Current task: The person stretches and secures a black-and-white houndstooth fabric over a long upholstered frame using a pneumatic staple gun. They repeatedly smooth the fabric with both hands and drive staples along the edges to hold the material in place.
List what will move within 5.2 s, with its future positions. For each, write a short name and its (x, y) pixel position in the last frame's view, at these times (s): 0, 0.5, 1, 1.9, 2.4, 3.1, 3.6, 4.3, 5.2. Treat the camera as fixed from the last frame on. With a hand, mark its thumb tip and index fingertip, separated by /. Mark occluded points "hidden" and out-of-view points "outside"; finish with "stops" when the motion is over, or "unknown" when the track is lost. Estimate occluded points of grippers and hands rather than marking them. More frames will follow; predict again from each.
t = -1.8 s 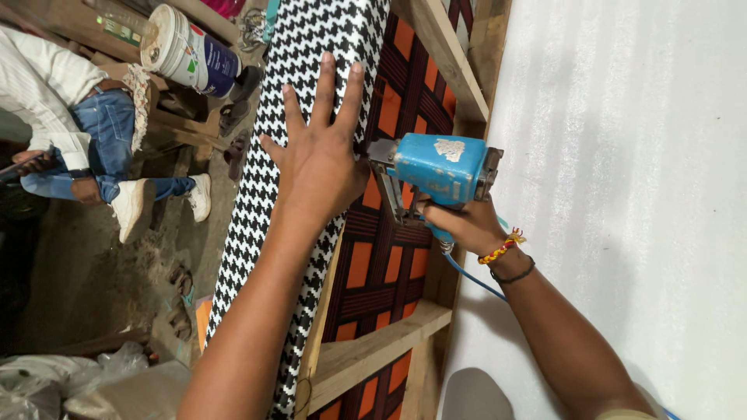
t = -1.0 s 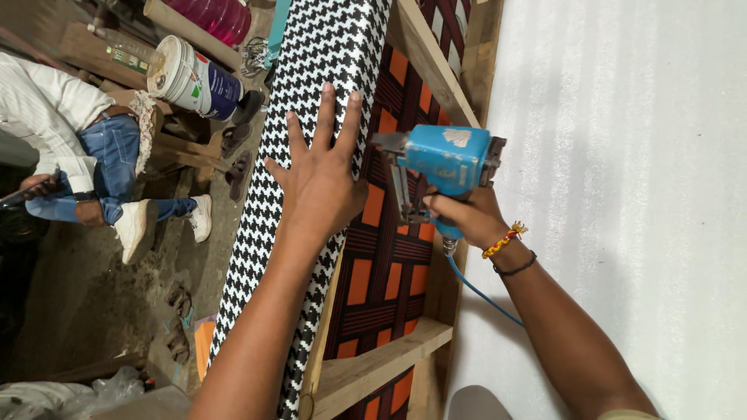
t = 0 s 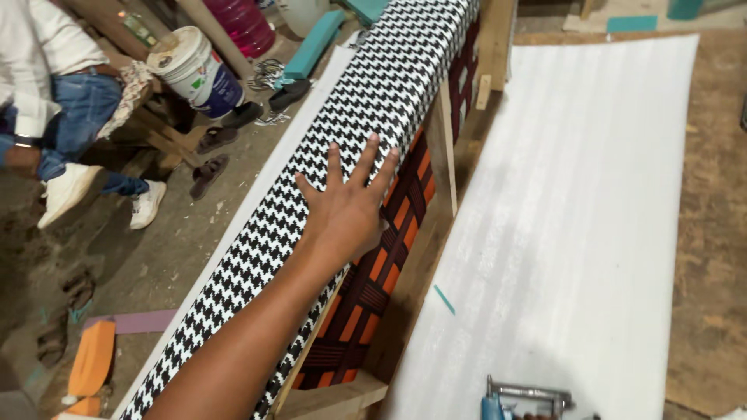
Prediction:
blue pneumatic staple gun: (519, 404) outside stops
left hand: (383, 224)/(393, 150) (413, 213)/(403, 145) (315, 232)/(304, 189) (296, 225)/(317, 196) (278, 233)/(307, 202) (269, 237)/(299, 207) (249, 246)/(281, 215) (291, 178)/(302, 154) (303, 162)/(304, 125)
right hand: (515, 409)/(509, 390) (428, 343)/(429, 339) outside outside (422, 263)/(411, 283) (424, 241)/(422, 249) (432, 220)/(421, 247) (396, 256)/(379, 272) (363, 254)/(344, 270)

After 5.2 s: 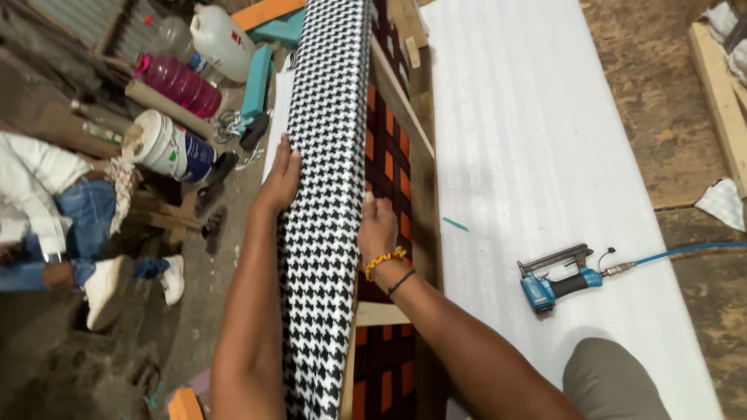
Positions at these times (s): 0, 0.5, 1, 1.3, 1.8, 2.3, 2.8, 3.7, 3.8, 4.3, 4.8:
blue pneumatic staple gun: (558, 281) (558, 281) (554, 279) (555, 281) (480, 222) (417, 175) (414, 197) (518, 252) (538, 268) (584, 302) (584, 302)
left hand: (295, 140)/(284, 117) (357, 185)/(352, 146) (361, 198)/(362, 158) (361, 198)/(363, 159) (358, 206)/(353, 149) (360, 210)/(360, 151) (343, 214)/(357, 149) (383, 217)/(360, 148) (394, 196)/(358, 140) (266, 280)/(280, 258) (288, 224)/(308, 202)
right hand: (370, 194)/(361, 215) (368, 201)/(352, 216) (530, 276)/(534, 273) (568, 291)/(561, 278) (487, 244)/(480, 229) (412, 207)/(411, 209) (416, 230)/(413, 226) (535, 269)/(518, 251) (548, 279)/(533, 268) (517, 285)/(529, 278) (386, 197)/(399, 214)

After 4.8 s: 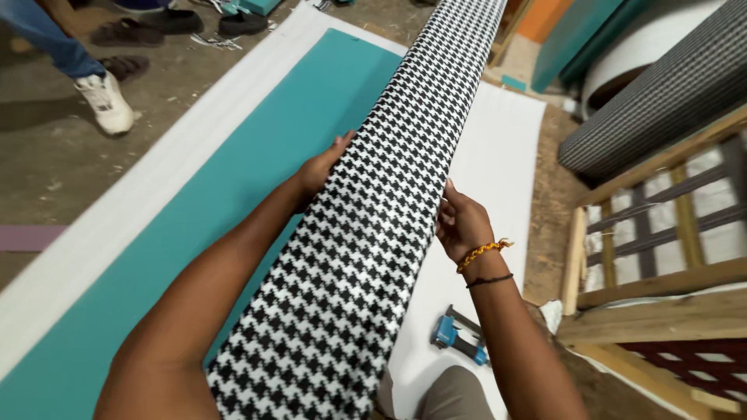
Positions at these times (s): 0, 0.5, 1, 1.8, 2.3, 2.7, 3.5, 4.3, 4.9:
blue pneumatic staple gun: (460, 336) (460, 336) (460, 336) (460, 336) (460, 336) (460, 336) (460, 336) (454, 260) (453, 208)
left hand: (342, 135)/(354, 131) (372, 125)/(374, 111) (370, 132)/(371, 115) (390, 137)/(376, 104) (415, 129)/(419, 106) (375, 102)/(365, 80) (400, 194)/(417, 164) (398, 196)/(421, 154) (395, 207)/(422, 147)
right hand: (449, 176)/(447, 195) (469, 171)/(467, 175) (465, 163)/(460, 155) (439, 180)/(433, 169) (426, 176)/(423, 163) (406, 181)/(403, 168) (431, 311)/(439, 315) (440, 280)/(436, 271) (416, 231)/(410, 225)

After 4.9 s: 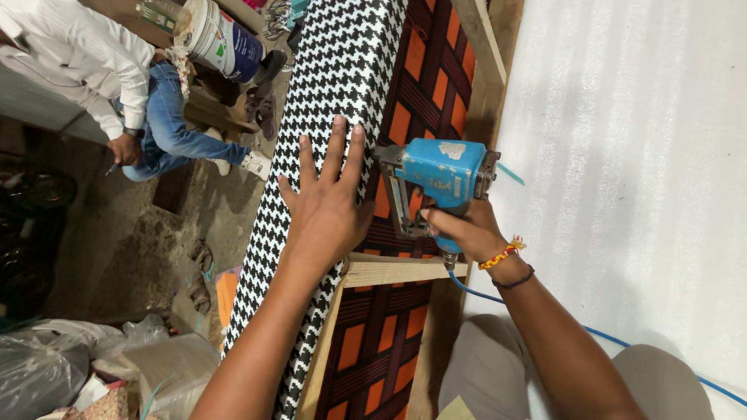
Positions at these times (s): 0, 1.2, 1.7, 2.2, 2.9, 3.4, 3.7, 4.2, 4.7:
blue pneumatic staple gun: (434, 182) (638, 260) (660, 298) (648, 312) stops
left hand: (371, 208)/(359, 127) (384, 217)/(365, 124) (384, 210)/(365, 128) (364, 125)/(339, 83) (307, 166)/(325, 144) (300, 173)/(311, 139) (299, 169)/(313, 142) (308, 153)/(311, 123) (386, 239)/(389, 185)
right hand: (428, 214)/(426, 205) (653, 285)/(641, 266) (668, 321)/(664, 312) (417, 230)/(410, 222) (412, 177)/(413, 202) (443, 131)/(447, 163) (443, 147)/(438, 176) (436, 156)/(429, 180) (421, 169)/(409, 189)

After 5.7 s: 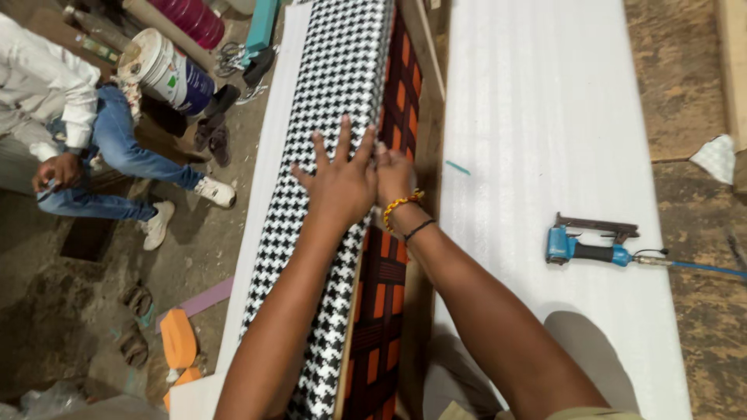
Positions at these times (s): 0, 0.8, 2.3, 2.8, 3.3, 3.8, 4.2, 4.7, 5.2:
blue pneumatic staple gun: (586, 243) (580, 240) (428, 192) (507, 207) (615, 282) (579, 250) (438, 190) (434, 193) (584, 241)
left hand: (376, 162)/(372, 129) (371, 189)/(376, 150) (381, 214)/(374, 147) (383, 210)/(375, 146) (365, 188)/(376, 144) (386, 206)/(370, 129) (367, 199)/(367, 131) (384, 204)/(368, 133) (388, 210)/(367, 130)
right hand: (382, 141)/(375, 161) (575, 266)/(584, 247) (429, 226)/(422, 197) (526, 229)/(526, 202) (619, 299)/(614, 281) (576, 272)/(592, 261) (439, 224)/(433, 200) (434, 226)/(430, 205) (588, 268)/(582, 250)

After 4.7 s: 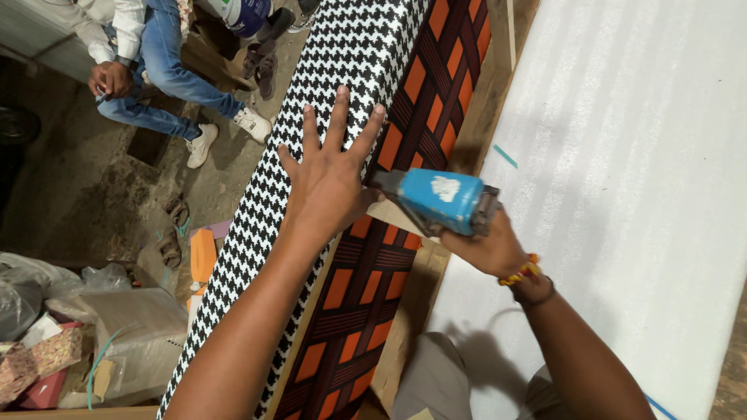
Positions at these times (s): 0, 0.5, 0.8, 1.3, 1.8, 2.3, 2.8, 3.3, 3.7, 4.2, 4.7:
blue pneumatic staple gun: (441, 204) (631, 284) (642, 330) (648, 333) stops
left hand: (384, 199)/(382, 110) (388, 207)/(381, 106) (354, 126)/(348, 86) (317, 78)/(328, 62) (306, 123)/(319, 131) (310, 114)/(321, 86) (297, 104)/(327, 108) (300, 109)/(322, 103) (339, 109)/(359, 101) (318, 160)/(326, 131) (335, 152)/(340, 131)
right hand: (438, 236)/(440, 210) (625, 313)/(626, 290) (633, 341)/(634, 325) (507, 299)/(517, 286) (493, 339)/(505, 328) (527, 347)/(536, 337) (619, 365)/(630, 355) (458, 123)/(474, 126) (275, 100)/(289, 76) (388, 49)/outside (334, 24)/outside

